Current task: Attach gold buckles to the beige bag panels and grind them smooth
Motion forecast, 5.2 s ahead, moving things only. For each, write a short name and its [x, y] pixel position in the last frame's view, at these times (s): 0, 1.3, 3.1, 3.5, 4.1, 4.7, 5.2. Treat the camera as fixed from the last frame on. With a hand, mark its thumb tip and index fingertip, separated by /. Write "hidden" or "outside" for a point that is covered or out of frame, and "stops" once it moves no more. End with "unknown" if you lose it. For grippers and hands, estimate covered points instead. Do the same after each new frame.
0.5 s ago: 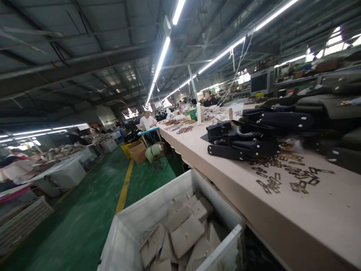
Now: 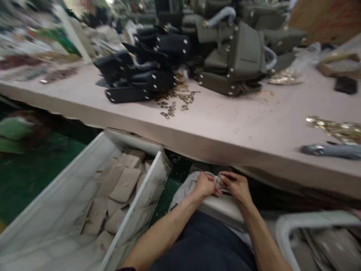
grey corded electric screwdriver: [334, 151] [334, 151] hidden [345, 146] outside [342, 134] [342, 133]
beige handbag: [223, 209] [223, 210] [231, 207] [232, 209] [231, 206] [233, 204] [231, 200]
right hand: [216, 169]/[217, 169] [222, 178]/[222, 177] unknown

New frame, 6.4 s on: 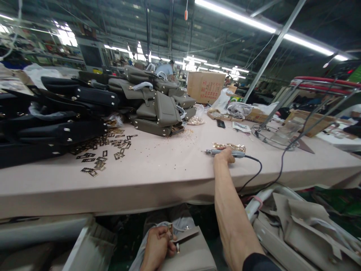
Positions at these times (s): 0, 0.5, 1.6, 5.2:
grey corded electric screwdriver: [225, 153] [226, 176] [198, 207] [224, 149]
beige handbag: [189, 252] [189, 257] [187, 268] [192, 248]
right hand: [224, 148]/[230, 151] [222, 166]/[225, 170] [191, 194]/[194, 197] [224, 142]/[225, 144]

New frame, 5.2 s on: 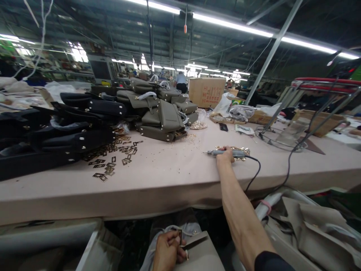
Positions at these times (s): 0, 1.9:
beige handbag: [199, 254] [196, 265]

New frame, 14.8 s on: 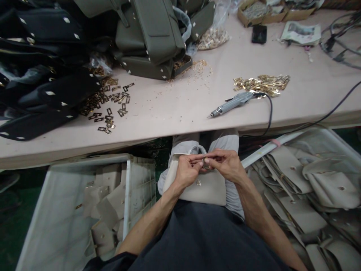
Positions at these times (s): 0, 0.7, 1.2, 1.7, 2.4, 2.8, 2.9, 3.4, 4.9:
gold buckle: [204, 161] [204, 161] [205, 162] [205, 163] [206, 156] [204, 155] [206, 154] [205, 155] [198, 155]
left hand: [208, 163]/[208, 156] [207, 162]/[208, 156] [211, 161]/[207, 153] [208, 158]/[209, 156] [209, 157]/[210, 155] [208, 157]/[209, 158] [208, 157]/[209, 158] [209, 159]/[209, 156] [204, 155]/[202, 159]
right hand: [206, 160]/[204, 158] [204, 160]/[204, 158] [206, 159]/[205, 159] [211, 168]/[205, 163] [209, 155]/[206, 156] [206, 152]/[206, 156] [206, 152]/[205, 156] [207, 152]/[207, 153] [198, 151]/[198, 156]

